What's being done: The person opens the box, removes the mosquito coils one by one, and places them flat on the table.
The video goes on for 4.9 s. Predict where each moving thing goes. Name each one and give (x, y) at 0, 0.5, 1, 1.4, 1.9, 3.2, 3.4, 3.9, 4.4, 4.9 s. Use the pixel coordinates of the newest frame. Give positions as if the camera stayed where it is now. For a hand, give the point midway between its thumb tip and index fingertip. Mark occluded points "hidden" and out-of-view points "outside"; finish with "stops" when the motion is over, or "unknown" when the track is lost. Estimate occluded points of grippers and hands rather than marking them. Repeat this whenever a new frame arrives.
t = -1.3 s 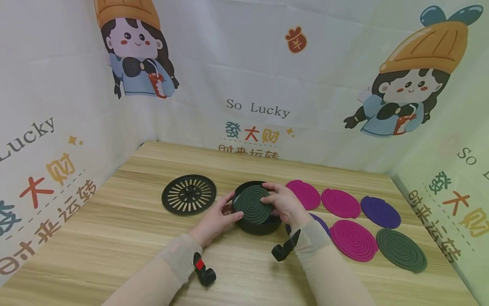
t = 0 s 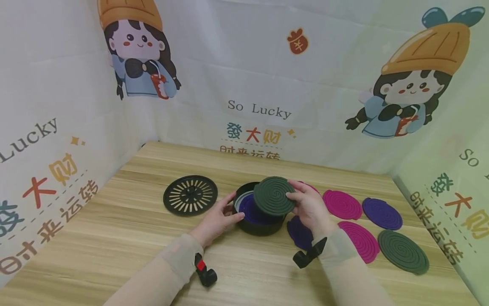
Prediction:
dark green mosquito coil: (275, 196) (296, 211) (310, 230) (325, 250) (337, 273) (339, 279) (335, 280) stops
right hand: (279, 184) (297, 196) (309, 213) (319, 229) (329, 246) (331, 250) (333, 249) (334, 243) (312, 213) (282, 193)

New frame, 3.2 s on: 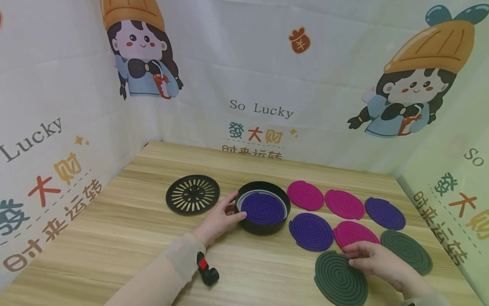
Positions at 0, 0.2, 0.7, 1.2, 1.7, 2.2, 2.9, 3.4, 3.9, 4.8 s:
right hand: (333, 250) (335, 248) (336, 243) (314, 212) (284, 193) (269, 185) (260, 188) stops

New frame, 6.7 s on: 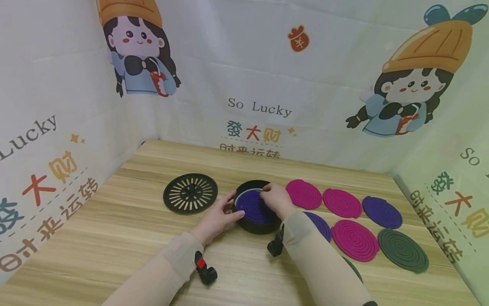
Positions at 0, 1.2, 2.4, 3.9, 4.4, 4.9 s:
purple mosquito coil: (257, 207) (258, 206) (257, 204) (257, 204) (259, 203) (264, 199)
right hand: (256, 189) (263, 186) (260, 188) (260, 189) (262, 187) (268, 184)

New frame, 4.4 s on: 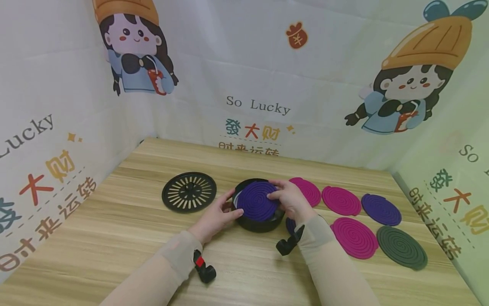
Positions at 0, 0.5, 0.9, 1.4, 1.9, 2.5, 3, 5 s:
purple mosquito coil: (258, 201) (262, 197) (267, 194) (286, 198) (306, 207) (327, 222) (349, 240) (395, 284)
right hand: (261, 186) (266, 183) (272, 182) (289, 187) (306, 195) (327, 209) (347, 224) (382, 259)

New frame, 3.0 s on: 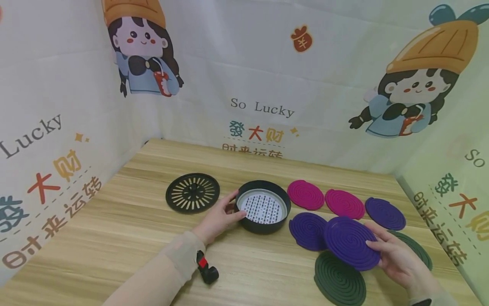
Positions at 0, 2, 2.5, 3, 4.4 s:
purple mosquito coil: (352, 243) (399, 289) (397, 289) stops
right hand: (351, 227) (387, 264) unknown

